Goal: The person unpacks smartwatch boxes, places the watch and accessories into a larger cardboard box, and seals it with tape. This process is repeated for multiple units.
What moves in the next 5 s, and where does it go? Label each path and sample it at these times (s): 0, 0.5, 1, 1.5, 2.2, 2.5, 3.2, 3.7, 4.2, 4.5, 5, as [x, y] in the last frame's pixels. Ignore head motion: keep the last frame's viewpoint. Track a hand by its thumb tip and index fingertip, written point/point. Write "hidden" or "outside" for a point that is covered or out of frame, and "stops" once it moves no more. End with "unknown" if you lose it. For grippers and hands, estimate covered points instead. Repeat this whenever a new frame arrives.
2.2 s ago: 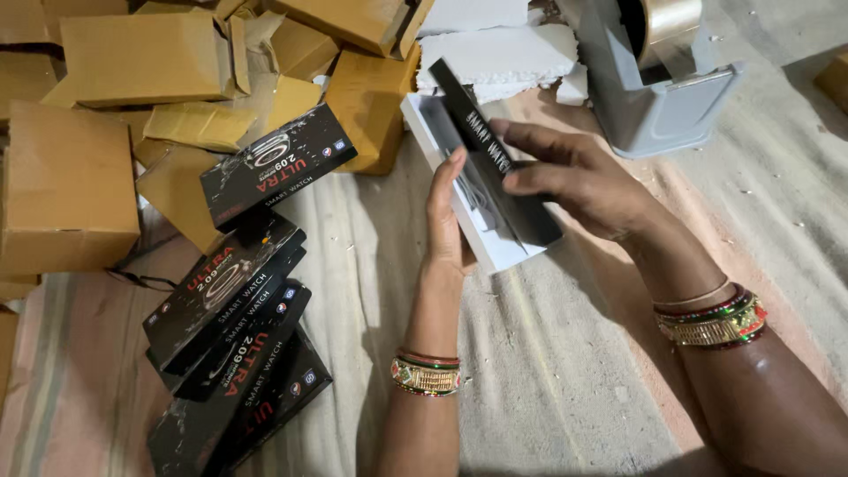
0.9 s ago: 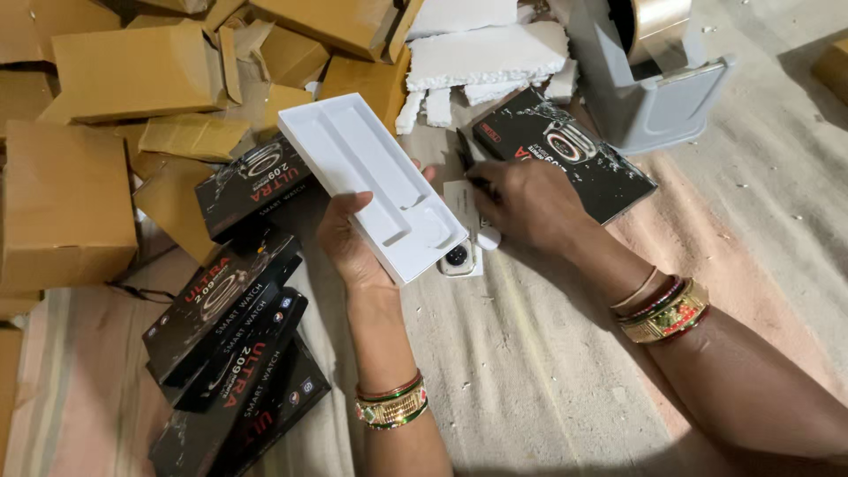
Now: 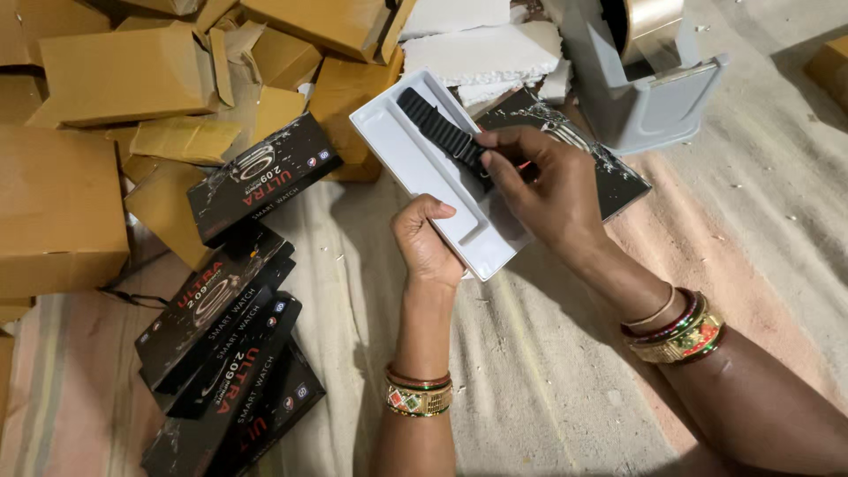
white box tray: [441, 175] [371, 187] [365, 191] [408, 187] [388, 185] [357, 190] [358, 189] [362, 188] [367, 187] [397, 186] [394, 182]
black watch strap: [445, 135] [365, 164] [360, 167] [410, 161] [388, 156] [350, 166] [354, 165] [360, 163] [363, 161] [394, 160] [394, 156]
white charging cable: [483, 229] [483, 229] [486, 230] [462, 147] [386, 200] [354, 208] [357, 207] [364, 207] [366, 205] [393, 203] [396, 203]
silver smartwatch body: [454, 262] [454, 262] [454, 262] [454, 262] [454, 262] [453, 256] [537, 116] [616, 107] [559, 92] [508, 158] [461, 196]
left hand: [440, 208]/[446, 181] [343, 192]/[364, 142] [329, 190]/[347, 145] [358, 172]/[394, 140] [318, 178]/[366, 129] [284, 195]/[323, 141] [285, 191]/[328, 135] [289, 190]/[334, 136] [297, 188]/[342, 136] [332, 179]/[375, 136] [334, 180]/[381, 133]
right hand: [489, 159]/[484, 140] [502, 164]/[496, 158] [489, 254]/[474, 233] [504, 152]/[504, 147] [484, 173]/[478, 162] [456, 266]/[445, 240] [567, 90]/[527, 96] [703, 49]/[598, 66] [567, 86]/[547, 137] [518, 140]/[509, 149] [477, 192]/[482, 177]

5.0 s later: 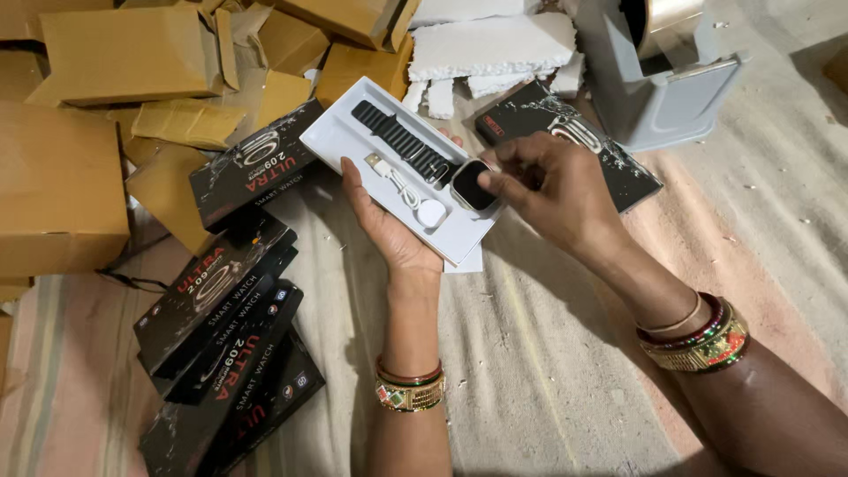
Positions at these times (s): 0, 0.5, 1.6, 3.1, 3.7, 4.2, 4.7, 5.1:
black smartwatch box lid: [567, 148] [567, 148] [567, 148] [452, 160] [513, 160] [581, 72] [671, 8] [718, 10]
white box tray: [401, 170] [363, 175] [426, 172] [429, 178] hidden hidden hidden hidden
black watch strap: [403, 143] [358, 150] [421, 121] hidden hidden hidden hidden hidden
white charging cable: [405, 191] [364, 198] [443, 209] hidden hidden hidden hidden hidden
silver smartwatch body: [474, 186] [433, 185] hidden hidden hidden hidden hidden hidden
white paper leaflet: [468, 258] [468, 258] [424, 152] hidden hidden hidden hidden hidden
brown cardboard box: [331, 13] [331, 13] [331, 13] [331, 13] [331, 13] outside [392, 6] [572, 127]
left hand: [340, 165]/[389, 119] [294, 183]/[332, 130] [367, 163]/[409, 127] [384, 162]/[433, 131] [436, 134]/[408, 143] [410, 38]/outside [472, 88]/[458, 87] [548, 151]/[534, 125]
right hand: [487, 182]/[492, 167] [495, 173]/[492, 166] [470, 197]/[449, 157] [457, 225]/[477, 136] [529, 150]/[526, 155] [594, 92]/[582, 99] [686, 29]/[666, 18] [720, 31]/[701, 35]

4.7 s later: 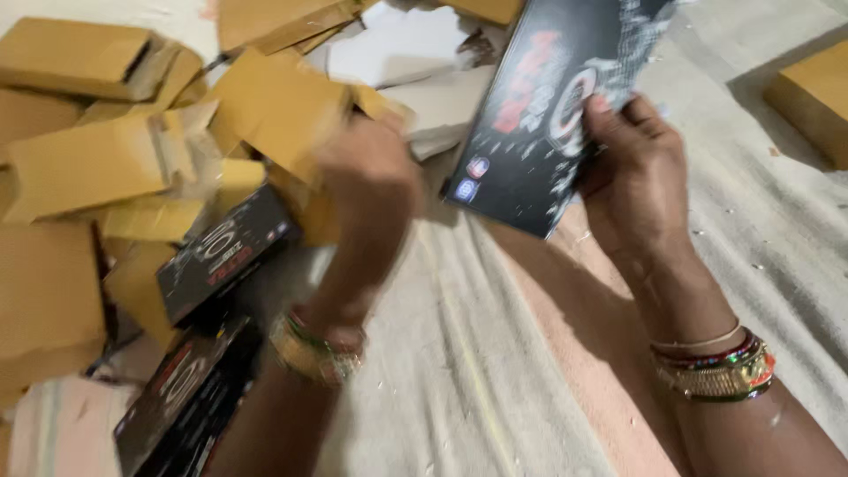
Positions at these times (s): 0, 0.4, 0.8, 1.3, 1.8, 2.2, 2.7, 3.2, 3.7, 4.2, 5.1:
black smartwatch box lid: [556, 106] [600, 94] [591, 85] [571, 74] [544, 94] [527, 120] [537, 148] [515, 164] [486, 160] [432, 207] hidden
brown cardboard box: [292, 117] [409, 270] [427, 241] [412, 283] [399, 311] [400, 304] [396, 308] [392, 311] [401, 297] [404, 272] [399, 297]
left hand: [415, 150]/[402, 150] [473, 234]/[459, 205] [451, 274]/[403, 215] [478, 293]/[432, 186] [480, 250]/[457, 226] [510, 272]/[433, 198] [505, 273]/[431, 195] [478, 294]/[431, 194] [488, 260]/[404, 161] [476, 243]/[384, 151] [445, 258]/[383, 179]
right hand: [597, 102]/[577, 89] [637, 95]/[620, 99] [608, 104]/[614, 84] [561, 115]/[599, 84] [537, 133]/[571, 101] [522, 159]/[566, 117] [529, 184]/[663, 68] [516, 186]/[654, 72] [499, 185]/[570, 79] [491, 213]/[457, 164] [446, 237]/[433, 209]

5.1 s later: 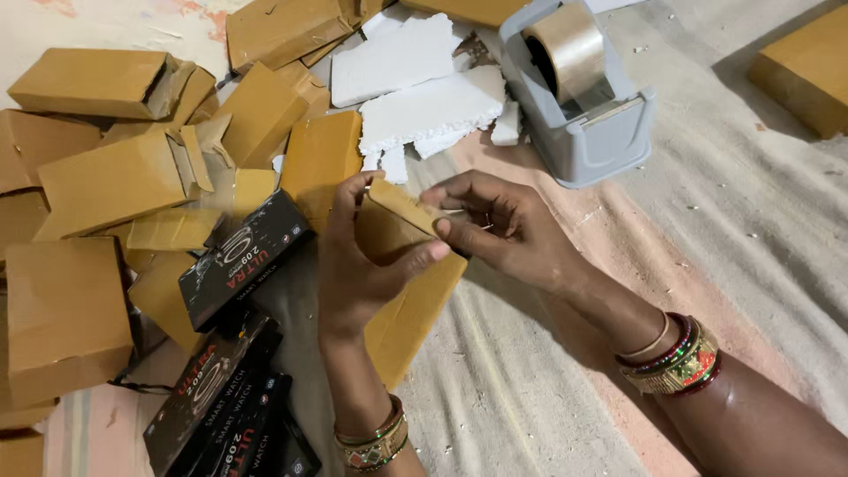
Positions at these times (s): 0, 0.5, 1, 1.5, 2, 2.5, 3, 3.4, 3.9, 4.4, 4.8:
brown cardboard box: [400, 276] [401, 281] [387, 294] [406, 310] [412, 333] [409, 332] [408, 324] [455, 330] [447, 337] [445, 343] [465, 326]
strip of clear tape: hidden hidden hidden hidden [622, 85] [606, 124] [639, 134] [401, 247] [404, 262] [401, 238] [399, 219]
left hand: [442, 246]/[381, 180] [403, 217]/[392, 175] [385, 204]/[378, 203] [456, 233]/[443, 225] [481, 258]/[462, 244] [474, 251]/[456, 230] [344, 253]/[330, 243] [360, 246]/[378, 222] [384, 248]/[369, 241] [326, 251]/[312, 238] [375, 250]/[363, 224]
right hand: [442, 228]/[428, 204] [446, 230]/[444, 223] [426, 275]/[424, 227] [603, 82]/[631, 87] [639, 58]/[639, 52] [635, 112]/[638, 126] [667, 128]/[673, 125] [442, 240]/[427, 209] [416, 231]/[428, 167] [370, 285]/[342, 262] [431, 226]/[423, 207]

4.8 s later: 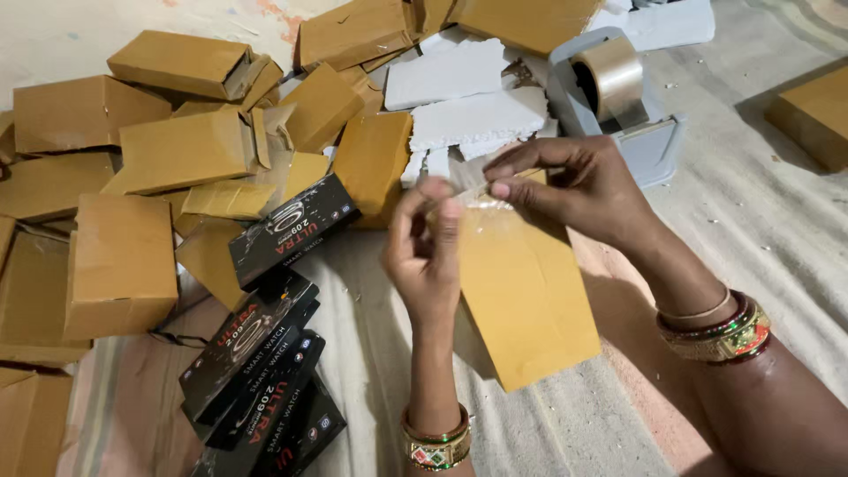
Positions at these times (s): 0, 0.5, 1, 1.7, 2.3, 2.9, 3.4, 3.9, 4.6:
brown cardboard box: [522, 281] [464, 240] [455, 240] [493, 259] [489, 265] [488, 260] [490, 260] [499, 243] [826, 88]
strip of clear tape: [477, 186] [518, 201] [500, 199] hidden hidden hidden hidden hidden hidden
left hand: [453, 210]/[439, 191] [413, 232]/[385, 219] [376, 223]/[378, 220] [379, 220]/[380, 219] [367, 233]/[371, 236] [357, 239]/[364, 245] [357, 241]/[363, 247] [341, 242]/[351, 248] [362, 235]/[366, 244]
right hand: [507, 190]/[501, 175] [535, 175]/[539, 164] [500, 209]/[507, 166] [507, 187]/[503, 184] [505, 204]/[506, 196] [503, 199]/[510, 192] [507, 201]/[515, 186] [518, 190]/[523, 174] [777, 34]/[783, 31]

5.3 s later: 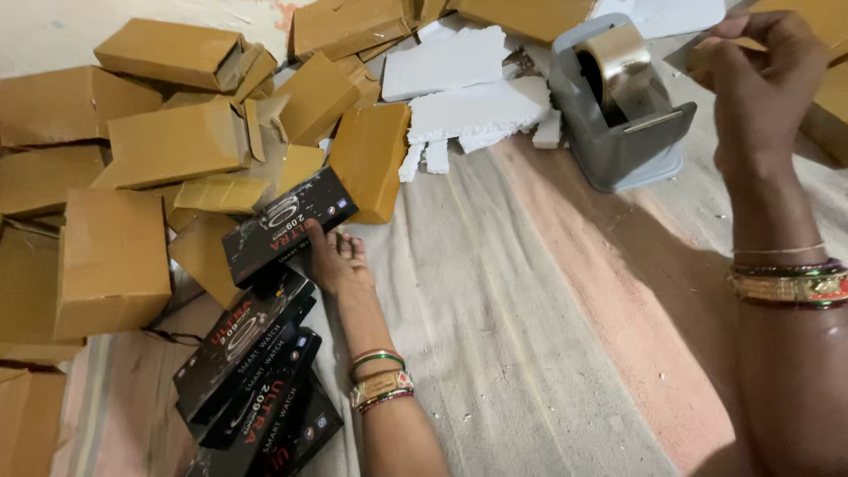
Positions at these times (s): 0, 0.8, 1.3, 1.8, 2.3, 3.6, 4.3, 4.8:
black smartwatch box lid: [289, 225] [498, 216] [486, 201] [485, 195] [480, 198] [505, 176] [533, 197] [548, 187]
white box tray: hidden hidden hidden hidden hidden [451, 236] [421, 244] [395, 253]
black watch strap: hidden hidden hidden hidden hidden [477, 245] [463, 275] [463, 275]
white charging cable: hidden hidden hidden hidden hidden [459, 270] [493, 284] [493, 284]
silver smartwatch body: hidden hidden hidden hidden hidden [408, 183] [487, 229] [483, 227]
white paper leaflet: hidden hidden hidden hidden hidden [511, 232] [512, 263] [512, 263]
left hand: [338, 224]/[343, 225] [465, 222]/[487, 226] [467, 211]/[466, 178] [468, 208]/[470, 178] [461, 209]/[464, 181] [430, 219]/[443, 211] [439, 218]/[377, 182] [340, 231]/[404, 186]
right hand: [725, 50]/[731, 33] [493, 257]/[504, 177] [494, 226]/[474, 182] [492, 221]/[475, 178] [487, 231]/[472, 181] [511, 218]/[515, 156] [523, 212]/[525, 165] [479, 239]/[465, 206]

